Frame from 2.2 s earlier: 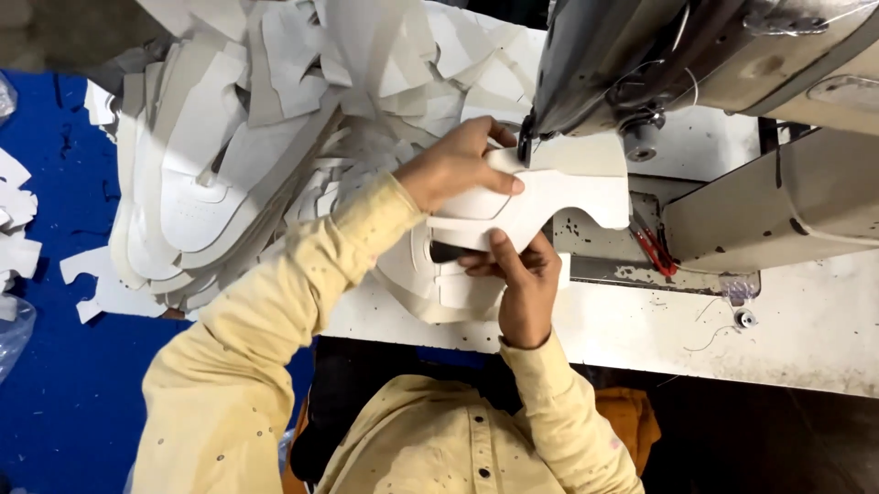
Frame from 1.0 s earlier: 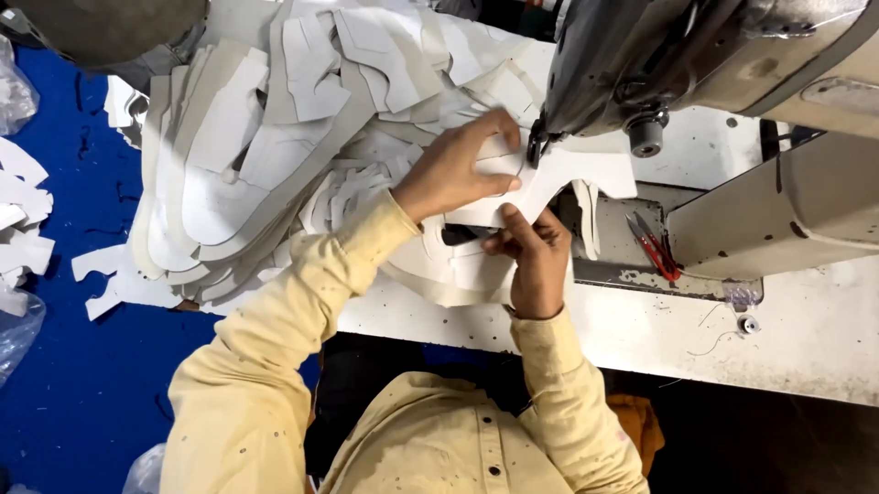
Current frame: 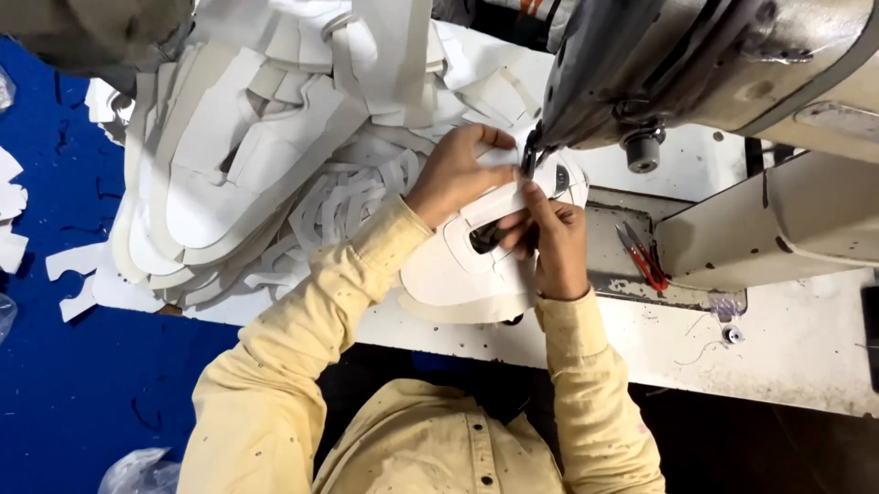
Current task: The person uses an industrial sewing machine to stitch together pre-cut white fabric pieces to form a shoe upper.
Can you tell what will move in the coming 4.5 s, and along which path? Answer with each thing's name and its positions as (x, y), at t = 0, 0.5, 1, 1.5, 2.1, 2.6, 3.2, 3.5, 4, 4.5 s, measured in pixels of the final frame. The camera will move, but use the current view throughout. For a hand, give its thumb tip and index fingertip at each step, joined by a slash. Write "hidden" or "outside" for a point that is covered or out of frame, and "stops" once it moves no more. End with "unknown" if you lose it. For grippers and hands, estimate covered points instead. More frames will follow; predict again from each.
white shoe upper with beige border: (481, 244) (543, 263) (527, 265) (527, 265) (527, 265) (527, 265) (522, 256) (508, 254) (502, 253) (538, 261)
white shoe upper with beige border: (481, 89) (481, 89) (481, 89) (399, 79) (310, 62) (334, 63) stops
black scissors: (512, 318) (512, 318) (512, 318) (466, 382) (415, 289) hidden hidden hidden hidden hidden
left hand: (515, 173)/(504, 148) (512, 190)/(484, 154) (440, 201)/(420, 176) (451, 126)/(450, 94) (367, 142)/(347, 131) (429, 129)/(394, 80) (513, 199)/(496, 162) (515, 203)/(496, 164) (510, 201)/(490, 159) (510, 212)/(492, 177)
right hand: (535, 189)/(512, 217) (611, 307)/(606, 262) (593, 296)/(595, 271) (503, 308)/(504, 283) (437, 271)/(445, 286) (535, 323)/(543, 301) (541, 255)/(541, 209) (539, 256)/(524, 216) (539, 254)/(518, 211) (578, 292)/(616, 249)

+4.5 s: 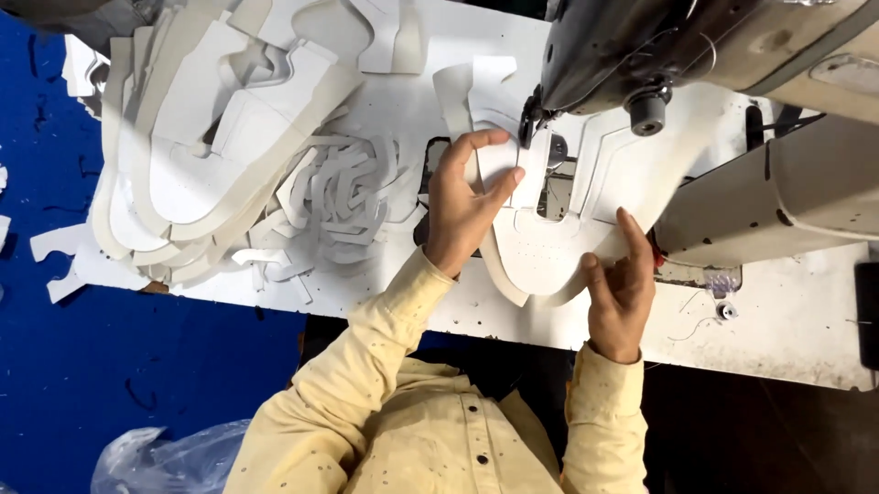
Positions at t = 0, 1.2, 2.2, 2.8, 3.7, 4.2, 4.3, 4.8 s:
white shoe upper with beige border: (549, 220) (553, 199) (545, 194) (555, 184) (514, 137) (539, 144) stops
left hand: (520, 173)/(502, 137) (517, 183)/(502, 145) (511, 174)/(497, 129) (520, 152)/(502, 96) (501, 164)/(469, 100) (492, 93)/(478, 60) (501, 75)/(482, 45) (497, 81)/(487, 79)
right hand: (586, 258)/(626, 215) (580, 243)/(624, 196) (584, 241)/(634, 186) (595, 213)/(637, 157) (824, 248)/outside (825, 254)/outside (826, 250)/outside (821, 238)/outside

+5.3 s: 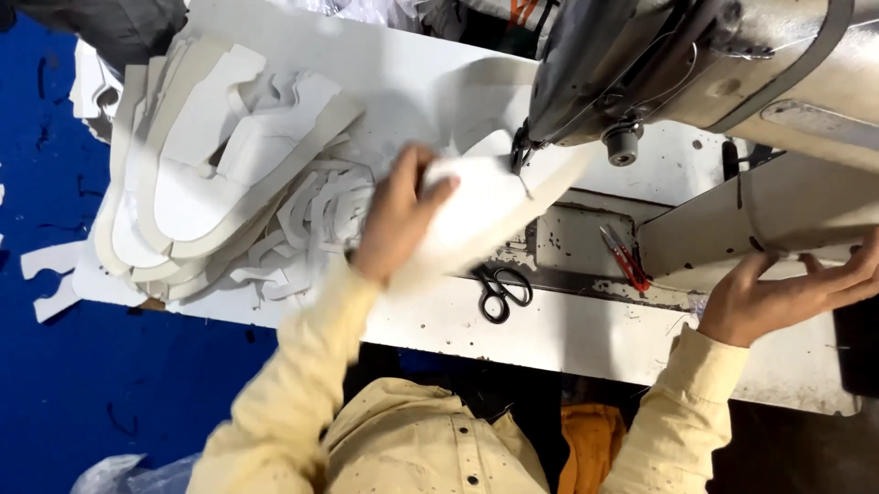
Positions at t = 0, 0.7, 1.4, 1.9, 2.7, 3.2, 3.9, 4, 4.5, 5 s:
white shoe upper with beige border: (488, 199) (497, 193) (515, 203) (503, 197) (506, 174) (505, 181) (507, 161) (519, 164) (524, 176) (504, 164)
left hand: (459, 172)/(445, 166) (483, 241)/(476, 208) (495, 237)/(490, 209) (490, 239)/(483, 206) (494, 187)/(493, 168) (496, 184)/(490, 160) (501, 209)/(485, 162) (498, 199)/(486, 155) (493, 162)/(496, 132) (432, 199)/(423, 175)
right hand: (773, 260)/(858, 226) (532, 185)/(534, 145) (548, 258)/(538, 243) (542, 255)/(539, 243) (548, 214)/(546, 205) (532, 214)/(530, 202) (525, 206)/(562, 148) (523, 200)/(552, 147) (522, 191)/(554, 158) (535, 189)/(557, 162)

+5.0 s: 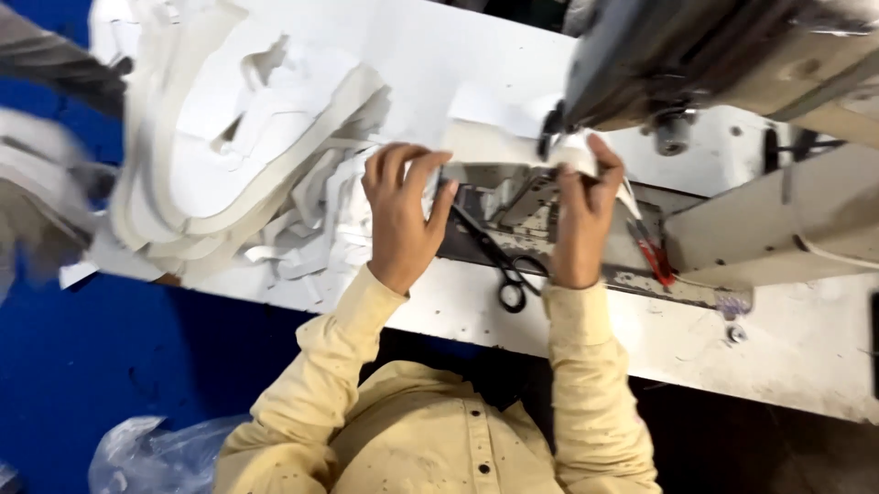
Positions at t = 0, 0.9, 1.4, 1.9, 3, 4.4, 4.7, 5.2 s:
white shoe upper with beige border: (536, 144) (531, 167) stops
white shoe upper with beige border: (240, 130) (174, 145) (519, 282) (522, 271) (520, 266) (508, 271) (509, 271) (499, 275)
small white angled fabric strip: hidden hidden hidden (370, 255) (486, 291) (472, 314) stops
left hand: (457, 181)/(447, 155) (172, 132)/(107, 109) (449, 315)/(455, 279) (373, 258)/(366, 243) (491, 318)/(494, 309) (476, 279)/(480, 271) (478, 279)/(481, 272) (472, 274)/(472, 267)
right hand: (566, 171)/(591, 143) (520, 303)/(510, 293) (583, 340)/(617, 316) (511, 309)/(529, 285) (516, 304)/(508, 289) (503, 308)/(502, 297) (504, 308)/(504, 297) (489, 314)/(501, 284)

